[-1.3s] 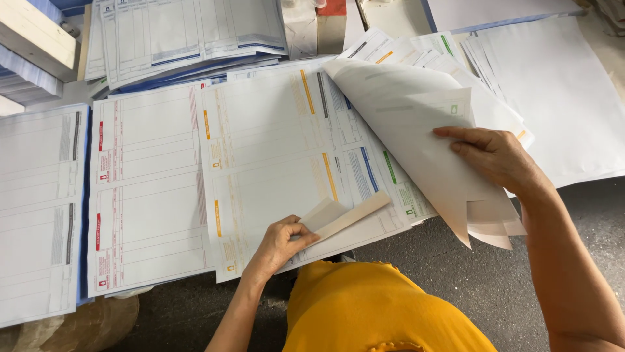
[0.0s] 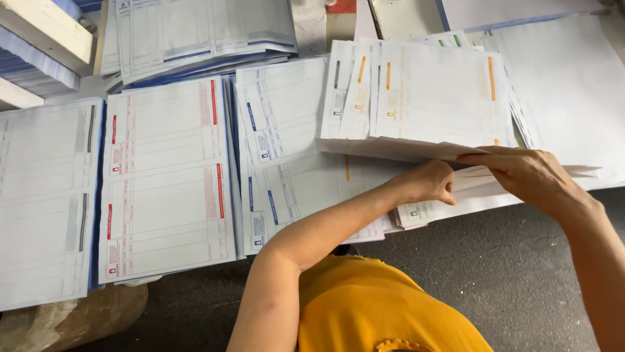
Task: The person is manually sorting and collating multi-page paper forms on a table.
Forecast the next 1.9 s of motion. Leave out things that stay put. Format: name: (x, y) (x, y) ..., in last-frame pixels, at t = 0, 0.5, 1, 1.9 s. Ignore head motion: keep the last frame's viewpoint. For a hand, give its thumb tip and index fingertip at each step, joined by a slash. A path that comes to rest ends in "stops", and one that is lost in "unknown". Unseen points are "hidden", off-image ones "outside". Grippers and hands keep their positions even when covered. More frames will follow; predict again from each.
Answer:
stack of collated paper forms: (425, 132) (431, 54) (400, 103) (317, 131)
left hand: (449, 195)/(433, 194) (420, 91)/(426, 80) (192, 90)/(234, 81) (169, 151)/(153, 129)
right hand: (493, 165)/(467, 156) (468, 107)/(461, 72) (503, 96)/(516, 74) (432, 150)/(466, 123)

